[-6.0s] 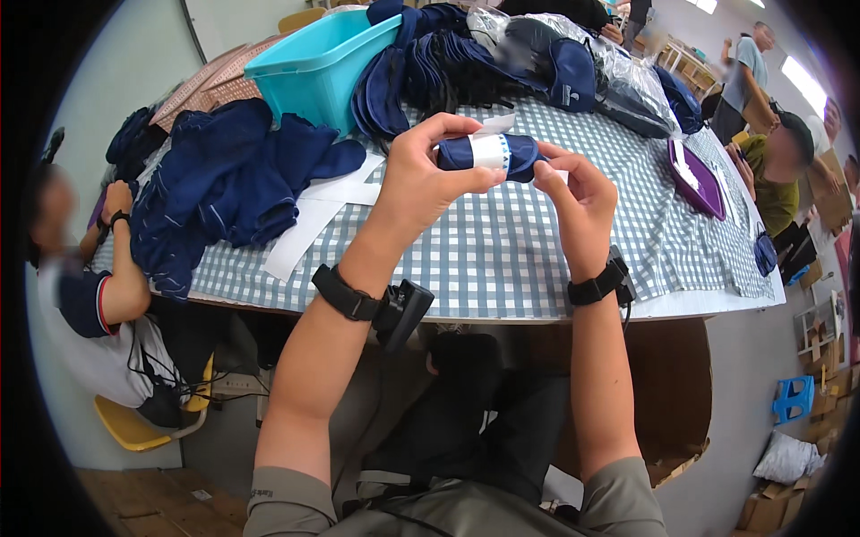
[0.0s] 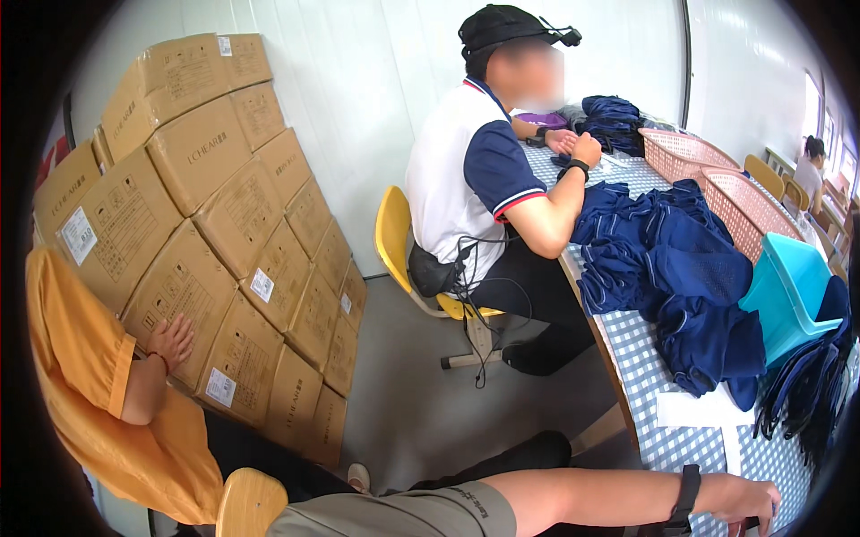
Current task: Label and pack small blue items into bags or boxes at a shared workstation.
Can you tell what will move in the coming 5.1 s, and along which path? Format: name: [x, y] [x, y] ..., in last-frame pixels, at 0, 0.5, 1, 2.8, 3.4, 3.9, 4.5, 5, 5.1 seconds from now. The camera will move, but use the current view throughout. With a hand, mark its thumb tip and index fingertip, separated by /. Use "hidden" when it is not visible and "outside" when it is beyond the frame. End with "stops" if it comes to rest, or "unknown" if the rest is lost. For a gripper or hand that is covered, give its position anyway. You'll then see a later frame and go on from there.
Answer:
rolled navy fabric with white label band: [752, 522] [763, 518] hidden [743, 511] [755, 486] stops

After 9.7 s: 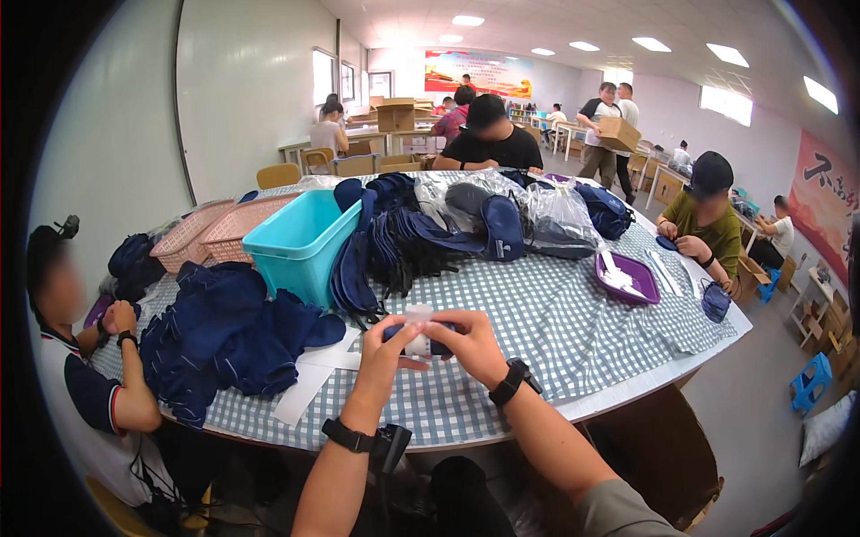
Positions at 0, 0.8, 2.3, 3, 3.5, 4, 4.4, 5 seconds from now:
rolled navy fabric with white label band: [421, 340] [425, 343] [435, 336] [437, 334] [429, 325] [339, 378] [354, 376] [356, 398]
left hand: [414, 323]/[420, 321] [426, 330]/[424, 329] [443, 339]/[432, 319] [443, 339]/[436, 317] [432, 327]/[427, 311] [343, 384]/[340, 363] [354, 379]/[348, 367] [347, 409]/[340, 391]
right hand: [427, 326]/[425, 323] [435, 320]/[428, 321] [445, 317]/[441, 315] [447, 325]/[440, 315] [467, 374]/[473, 365] [433, 527]/[432, 526] [427, 511]/[432, 509] [419, 486]/[423, 485]

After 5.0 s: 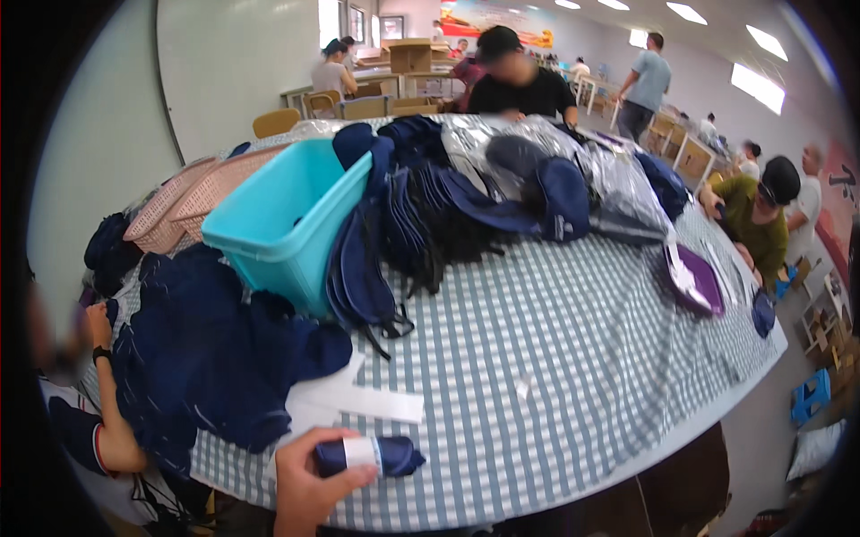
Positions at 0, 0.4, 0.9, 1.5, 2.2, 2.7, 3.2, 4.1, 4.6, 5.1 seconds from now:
rolled navy fabric with white label band: [368, 456] [362, 478] [365, 449] [375, 470] [330, 502] [438, 357] [464, 378] [480, 427] [483, 436] [653, 357]
left hand: [359, 475]/[346, 447] [359, 485]/[347, 460] [365, 463]/[354, 437] [380, 486]/[366, 453] [339, 528]/[312, 477] [432, 369]/[424, 336] [461, 387]/[457, 360] [482, 449]/[486, 412] [476, 424]/[489, 415] [472, 417]/[496, 427]
right hand: [433, 493]/[438, 488] [436, 488]/[441, 483] [432, 492]/[437, 485] [430, 500]/[435, 493] [451, 495]/[452, 487] [481, 514]/[473, 516] outside [499, 446]/[495, 423] [489, 457]/[507, 424] [670, 376]/[670, 326]

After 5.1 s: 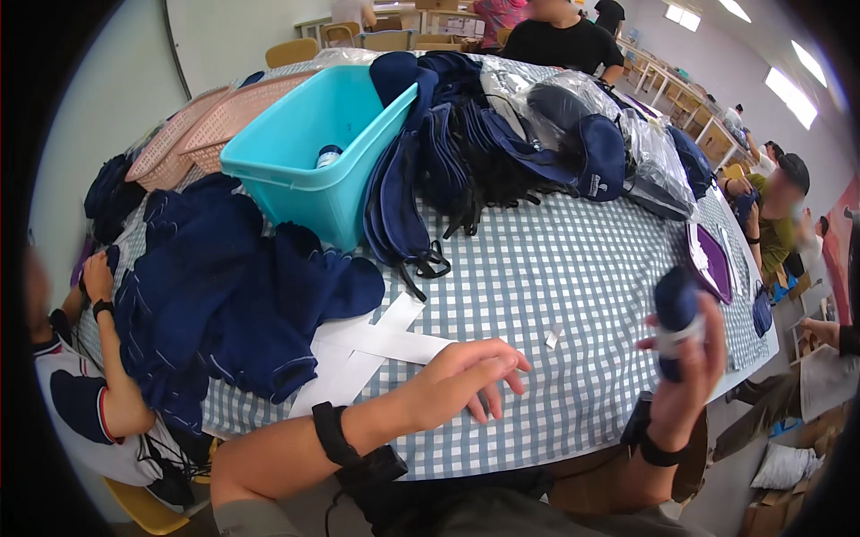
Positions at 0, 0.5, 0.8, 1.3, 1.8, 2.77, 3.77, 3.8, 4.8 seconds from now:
rolled navy fabric with white label band: [677, 322] [731, 129] [314, 145] [343, 139] stops
flat navy fabric piece: [341, 286] [341, 286] [341, 286] [341, 286] [341, 286] [302, 280] [349, 287] [363, 301] [482, 374]
left hand: [509, 356]/[525, 368] [496, 384]/[506, 380] [481, 388]/[503, 391] [488, 390]/[508, 394] [491, 390]/[510, 393] [479, 390]/[501, 395] [477, 386]/[497, 391] [477, 387]/[497, 392] [457, 316]/[489, 319]
right hand: [692, 342]/[695, 297] [769, 135]/[739, 81] [318, 128]/[340, 105] [493, 207]/[501, 157] [470, 213]/[453, 189] [335, 310]/[323, 248] [350, 315]/[341, 209] [357, 328]/[336, 228] [489, 463]/[479, 449]

